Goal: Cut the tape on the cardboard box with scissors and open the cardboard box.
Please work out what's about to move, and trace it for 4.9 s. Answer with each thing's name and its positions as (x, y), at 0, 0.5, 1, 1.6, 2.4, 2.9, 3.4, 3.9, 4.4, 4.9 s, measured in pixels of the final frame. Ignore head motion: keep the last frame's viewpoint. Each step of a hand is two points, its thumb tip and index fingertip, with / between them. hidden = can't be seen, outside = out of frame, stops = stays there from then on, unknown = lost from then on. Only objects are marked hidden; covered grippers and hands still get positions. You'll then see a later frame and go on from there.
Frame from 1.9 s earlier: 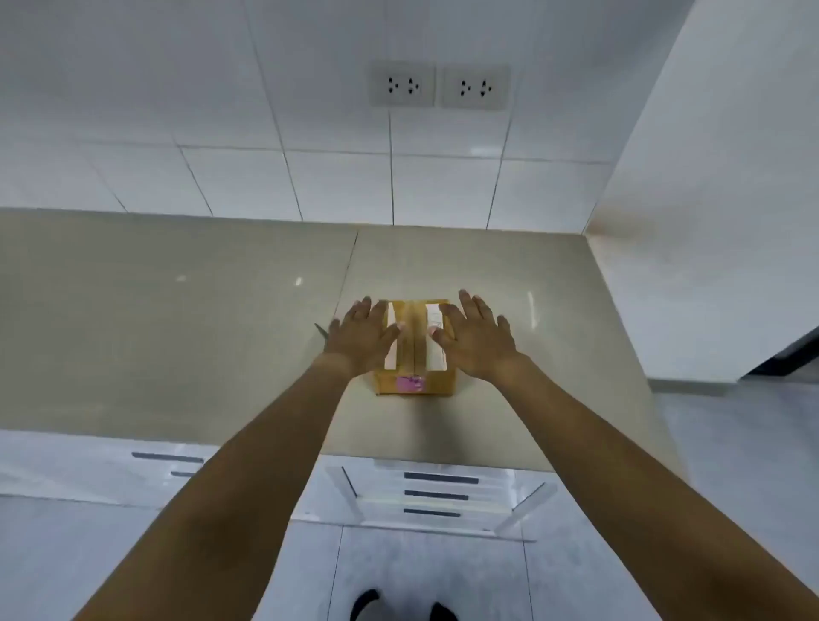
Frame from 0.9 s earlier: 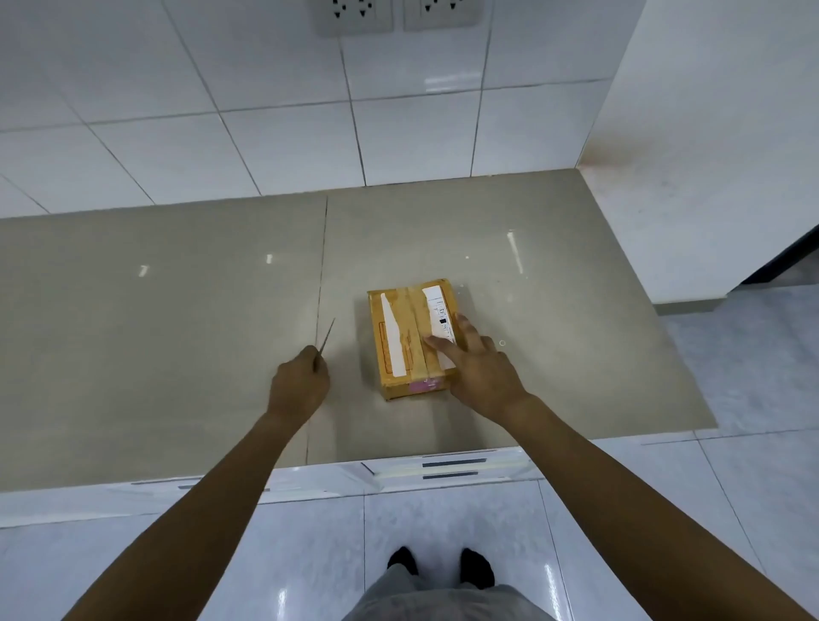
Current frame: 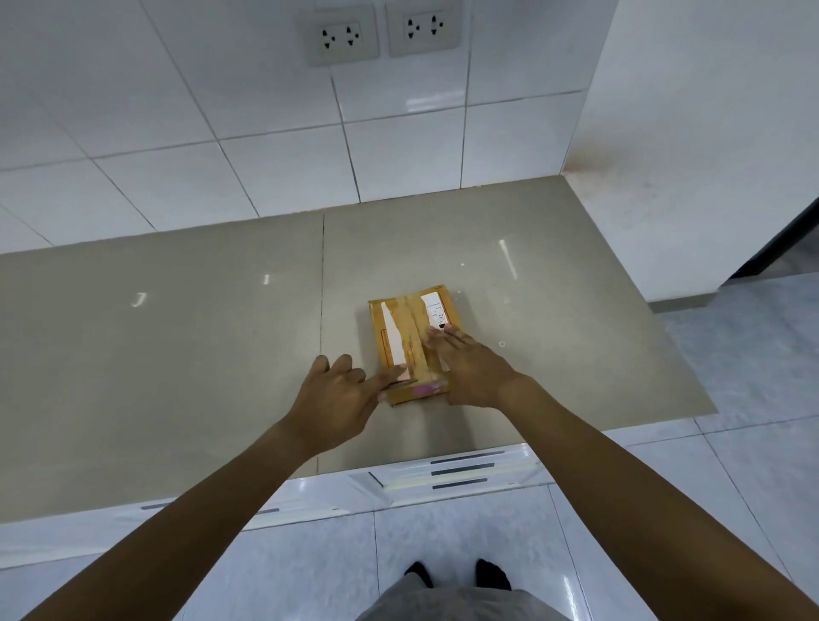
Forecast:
yellow-handled scissors: (384, 388) (408, 384) (387, 368) (367, 362) (344, 356) stops
strip of clear tape: (415, 334) (415, 334) (415, 334) (418, 347) (498, 260) (513, 355) (516, 355) (516, 355) hidden hidden
left hand: (384, 396)/(398, 363) (403, 387)/(425, 361) (394, 370)/(401, 336) (373, 352)/(356, 324) (451, 364)/(395, 336) (452, 366)/(396, 335) (441, 370)/(395, 327) (428, 344)/(393, 308) (364, 376)/(356, 346) (374, 346)/(373, 349)
right hand: (438, 396)/(427, 332) (438, 396)/(427, 331) (429, 393)/(426, 334) (428, 355)/(424, 347) (517, 255)/(500, 262) (492, 409)/(497, 390) (458, 365)/(459, 337) (437, 386)/(446, 338) (486, 343)/(481, 331) (472, 350)/(465, 358)

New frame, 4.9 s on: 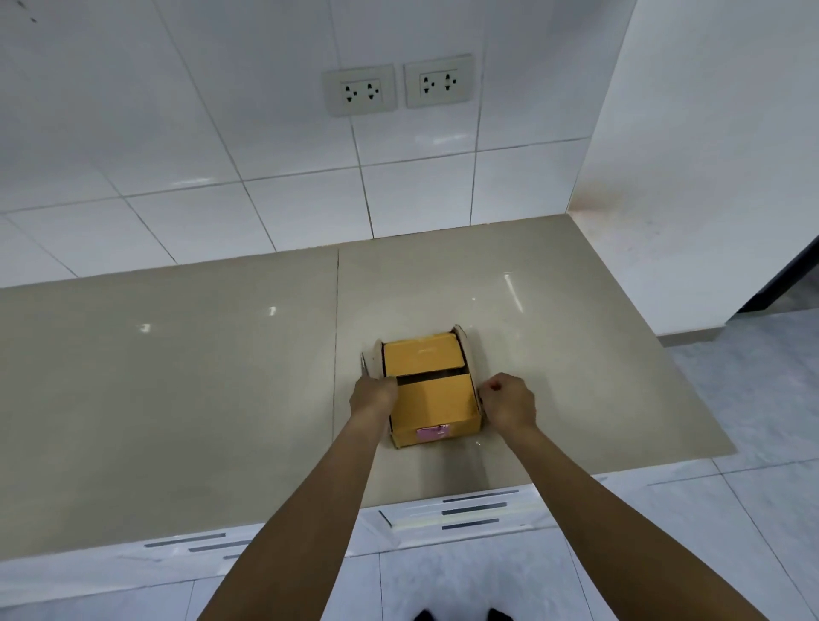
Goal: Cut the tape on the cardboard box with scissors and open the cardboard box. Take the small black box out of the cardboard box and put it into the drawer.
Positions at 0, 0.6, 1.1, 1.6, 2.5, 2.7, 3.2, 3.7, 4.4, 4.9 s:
yellow-brown cardboard box: (430, 388) (426, 394) (427, 391) (427, 385) (426, 382) (427, 382) (425, 377) (432, 350) (437, 363) (437, 363)
small black box: hidden hidden hidden (419, 352) (427, 367) (429, 371) (422, 372) (473, 439) (494, 478) (492, 479)
left hand: (389, 380)/(387, 383) (427, 453)/(380, 367) (425, 444)/(381, 366) (426, 439)/(377, 366) (425, 432)/(377, 366) (426, 431)/(377, 365) (424, 434)/(378, 366) (424, 416)/(384, 370) (444, 536)/(471, 539) (421, 504)/(448, 509)
right hand: (486, 386)/(479, 393) (453, 419)/(473, 383) (468, 392)/(456, 375) (432, 350)/(442, 319) (430, 391)/(415, 364) (440, 386)/(422, 359) (428, 385)/(425, 356) (480, 451)/(478, 419) (497, 485)/(488, 450) (499, 484)/(489, 449)

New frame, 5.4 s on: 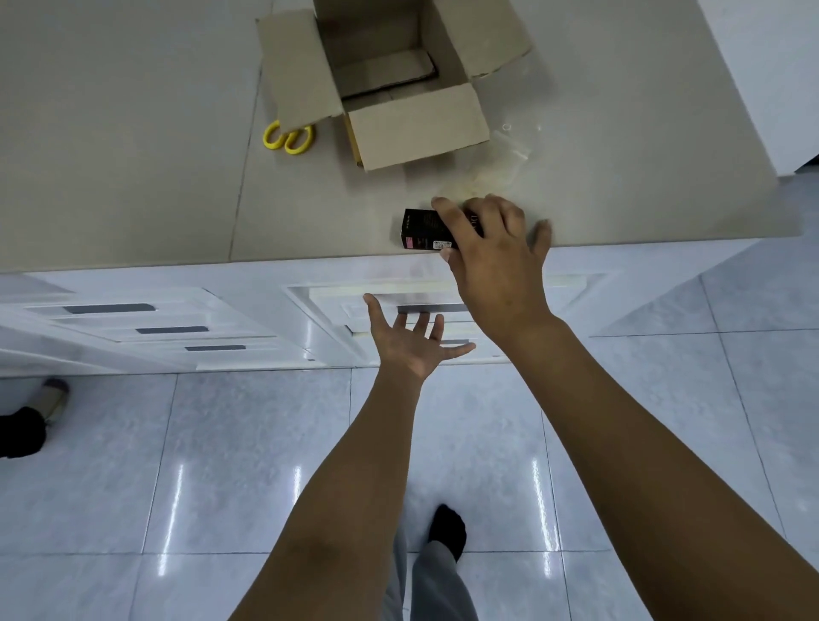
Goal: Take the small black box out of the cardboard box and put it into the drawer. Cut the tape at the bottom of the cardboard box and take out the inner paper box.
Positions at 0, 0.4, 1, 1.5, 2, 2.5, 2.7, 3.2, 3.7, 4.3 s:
small black box: (442, 229) (440, 238) (441, 316) (447, 365) (461, 381) (461, 381) (461, 381) hidden hidden hidden
white drawer: (443, 305) (445, 359) (445, 391) (447, 397) (444, 407) (446, 399) (447, 378) (445, 311) (443, 293) (430, 286)
left hand: (375, 285)/(418, 299) (371, 349)/(418, 357) (368, 389)/(419, 390) (367, 397)/(417, 397) (382, 399)/(430, 392) (384, 369)/(443, 372) (383, 350)/(453, 350) (378, 300)/(427, 302) (384, 282)/(429, 273) (291, 116)/(304, 110)
right hand: (451, 247)/(444, 198) (451, 252)/(442, 205) (443, 329)/(450, 307) (463, 357)/(450, 347) (392, 266)/(405, 241) (460, 284)/(480, 218) (459, 281)/(480, 217) (456, 286)/(479, 217) (458, 286)/(481, 215) (455, 256)/(478, 209)

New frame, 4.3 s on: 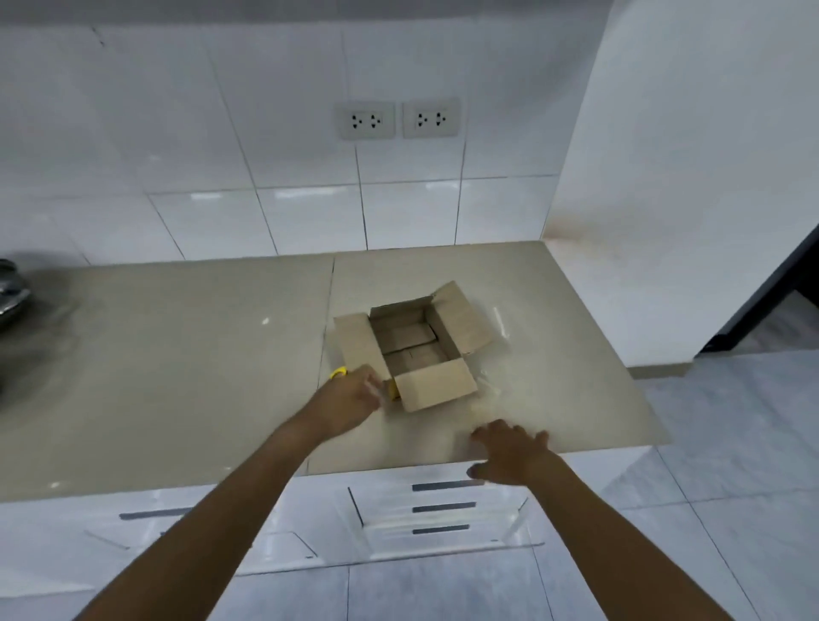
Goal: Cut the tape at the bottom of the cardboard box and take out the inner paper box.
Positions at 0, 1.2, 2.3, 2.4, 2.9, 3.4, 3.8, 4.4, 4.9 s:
yellow-brown cardboard box: (412, 346) (430, 356) (407, 365) (405, 364) (401, 373) (399, 369) (398, 367) (415, 344) (414, 343)
yellow-handled scissors: (339, 373) (339, 373) (341, 341) (353, 345) (370, 382) (293, 377) (321, 374) stops
strip of clear tape: hidden (427, 335) (427, 335) (427, 335) (427, 335) (427, 335) (427, 335) (445, 319) (470, 328)
left hand: (376, 397)/(381, 391) (408, 286)/(405, 300) (348, 347)/(353, 351) (360, 352)/(360, 359) (372, 396)/(381, 385) (302, 389)/(289, 382) (320, 347)/(301, 331) (411, 352)/(427, 299) (411, 341)/(421, 290)
right hand: (466, 469)/(474, 431) (451, 299)/(436, 303) (431, 298)/(426, 308) (429, 298)/(424, 308) (423, 301)/(423, 308) (421, 298)/(421, 304) (421, 295)/(425, 300) (420, 332)/(445, 337) (476, 332)/(468, 336)

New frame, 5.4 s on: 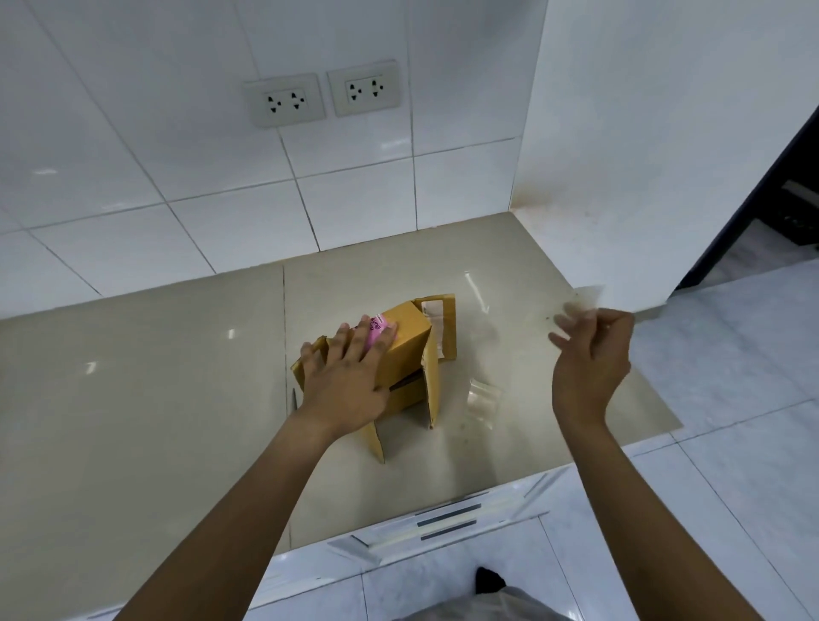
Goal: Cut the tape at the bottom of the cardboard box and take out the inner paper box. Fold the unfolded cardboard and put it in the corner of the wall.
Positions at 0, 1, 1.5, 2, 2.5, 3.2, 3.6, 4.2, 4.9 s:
yellow-brown cardboard box: (394, 364) (392, 371) (362, 372) (368, 380) (371, 409) (356, 380) (386, 363) (396, 413) (392, 422)
strip of clear tape: (580, 307) (503, 418) (503, 418) (503, 418) (503, 418) hidden hidden hidden hidden
left hand: (389, 381)/(391, 319) (388, 413)/(395, 327) (306, 392)/(315, 337) (305, 431)/(312, 397) (373, 404)/(317, 374) (265, 397)/(278, 389) (276, 405)/(308, 373) (318, 469)/(337, 433) (351, 486)/(365, 392)
right hand: (593, 316)/(587, 316) (398, 412)/(435, 352) (442, 352)/(441, 351) (399, 363)/(430, 348) (404, 372)/(399, 367) (448, 357)/(442, 354) (456, 403)/(448, 402) (428, 385)/(431, 360) (396, 459)/(403, 380)

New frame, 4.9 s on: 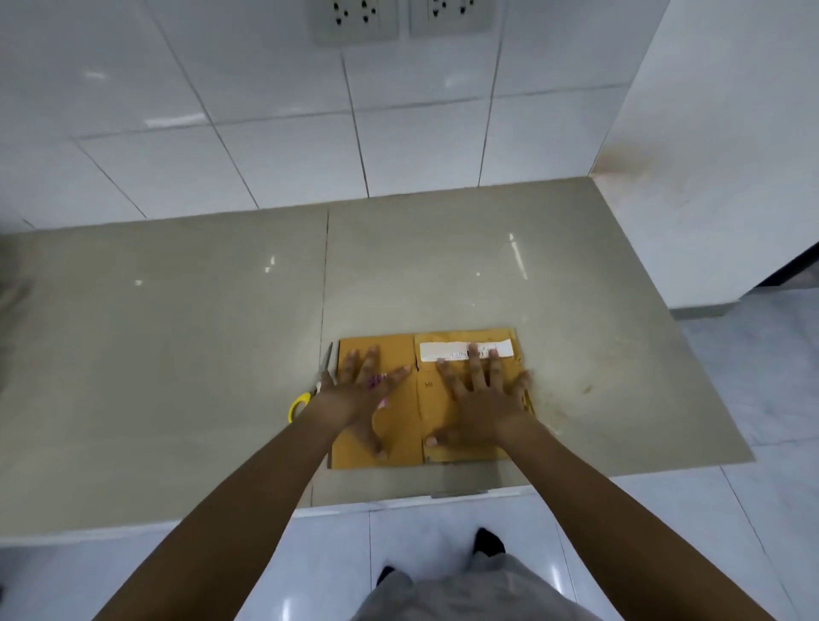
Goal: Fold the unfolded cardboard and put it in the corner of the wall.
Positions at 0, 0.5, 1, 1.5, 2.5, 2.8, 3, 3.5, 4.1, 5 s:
yellow-brown cardboard box: (426, 399) (426, 399) (427, 398) (428, 397) (499, 471) (580, 553) (662, 608) outside outside outside
left hand: (377, 458)/(402, 364) (410, 454)/(404, 366) (363, 392)/(347, 370) (377, 396)/(326, 404) (430, 464)/(377, 466) (510, 546)/(441, 528) (606, 610)/(516, 567) outside/(710, 571) outside outside
right hand: (426, 440)/(444, 357) (427, 440)/(445, 359) (475, 371)/(495, 340) (505, 367)/(527, 350) (588, 427)/(587, 410) (690, 518)/(693, 494) (776, 568)/(778, 544) outside outside outside

